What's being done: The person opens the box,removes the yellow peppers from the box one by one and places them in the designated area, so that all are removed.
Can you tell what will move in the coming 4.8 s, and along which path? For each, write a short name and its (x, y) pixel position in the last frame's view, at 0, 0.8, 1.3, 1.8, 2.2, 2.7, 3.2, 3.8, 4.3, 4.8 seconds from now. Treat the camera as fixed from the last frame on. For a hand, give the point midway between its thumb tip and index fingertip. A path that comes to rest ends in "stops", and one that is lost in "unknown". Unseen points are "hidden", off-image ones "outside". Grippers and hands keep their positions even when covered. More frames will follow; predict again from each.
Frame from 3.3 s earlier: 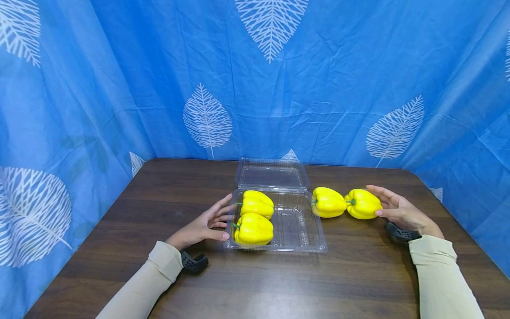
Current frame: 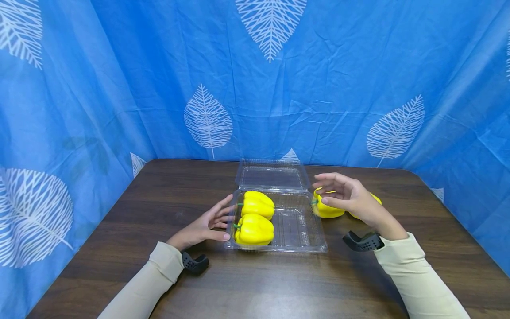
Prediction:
right hand: (320, 189) (301, 199) (291, 205) (284, 211) (278, 215) (271, 221) (266, 225) (263, 227) stops

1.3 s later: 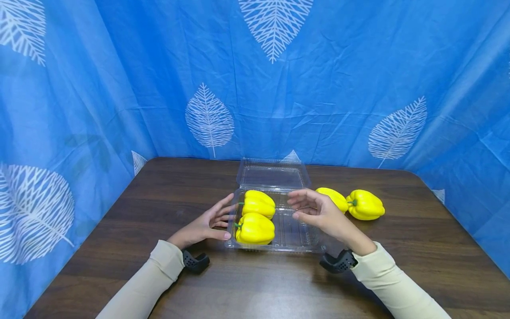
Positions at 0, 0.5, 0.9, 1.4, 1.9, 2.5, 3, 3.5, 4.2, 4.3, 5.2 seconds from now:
right hand: (293, 206) (285, 212) (279, 215) (272, 221) (267, 226) (264, 227) (263, 227) (264, 228) (266, 227) (266, 226) (264, 221)

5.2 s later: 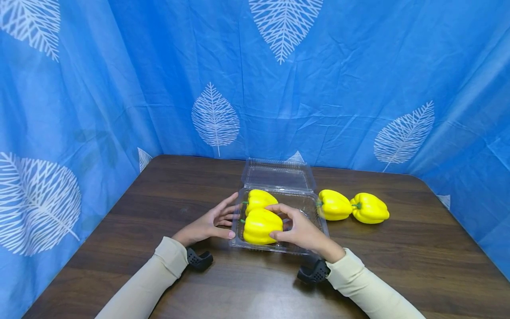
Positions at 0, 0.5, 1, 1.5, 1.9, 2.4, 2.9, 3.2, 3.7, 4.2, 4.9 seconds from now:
yellow bell pepper: (263, 226) (263, 224) (263, 223) (268, 220) (276, 222) (287, 223) (297, 223) (306, 222) (317, 224) (328, 224) (341, 224)
right hand: (269, 222) (270, 219) (270, 217) (275, 215) (283, 217) (294, 219) (307, 219) (316, 219) (325, 220) (336, 220) (354, 221)

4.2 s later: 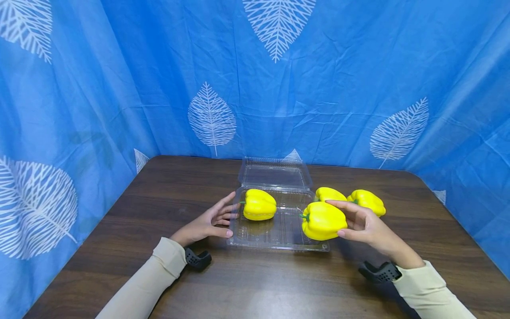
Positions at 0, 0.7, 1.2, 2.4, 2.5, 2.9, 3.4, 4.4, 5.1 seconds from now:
yellow bell pepper: (324, 222) (338, 221) (346, 220) (342, 226) (341, 227) (338, 227) (337, 228) (329, 228) (329, 228)
right hand: (333, 217) (350, 218) (358, 217) (351, 223) (351, 224) (348, 224) (348, 224) (356, 216) (344, 209)

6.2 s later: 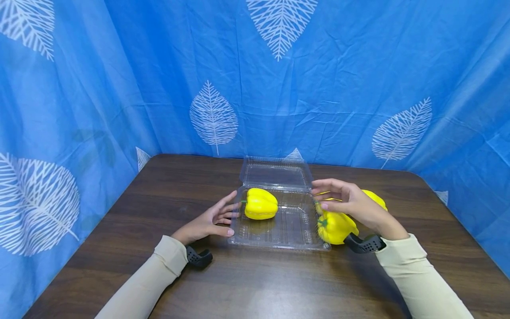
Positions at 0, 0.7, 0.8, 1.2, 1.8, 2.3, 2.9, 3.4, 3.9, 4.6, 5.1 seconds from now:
yellow bell pepper: (261, 204) (261, 204) (261, 204) (261, 204) (261, 204) (261, 204) (260, 203) (259, 205) (261, 205) (266, 198) (271, 195)
right hand: (319, 195) (296, 189) (294, 189) (288, 190) (282, 192) (276, 196) (270, 203) (267, 205) (267, 204) (272, 197) (277, 193)

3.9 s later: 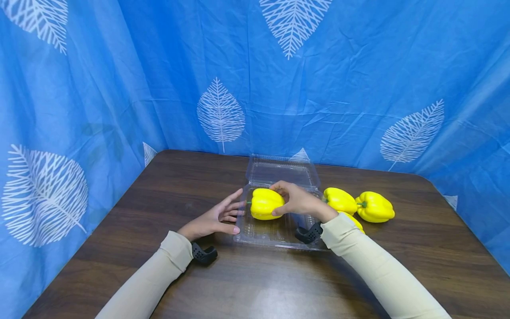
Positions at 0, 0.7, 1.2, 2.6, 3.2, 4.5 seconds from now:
yellow bell pepper: (267, 204) (272, 197) (278, 195) (306, 194) (320, 195) (346, 207)
right hand: (273, 203) (279, 196) (284, 192) (313, 190) (326, 192) (354, 203)

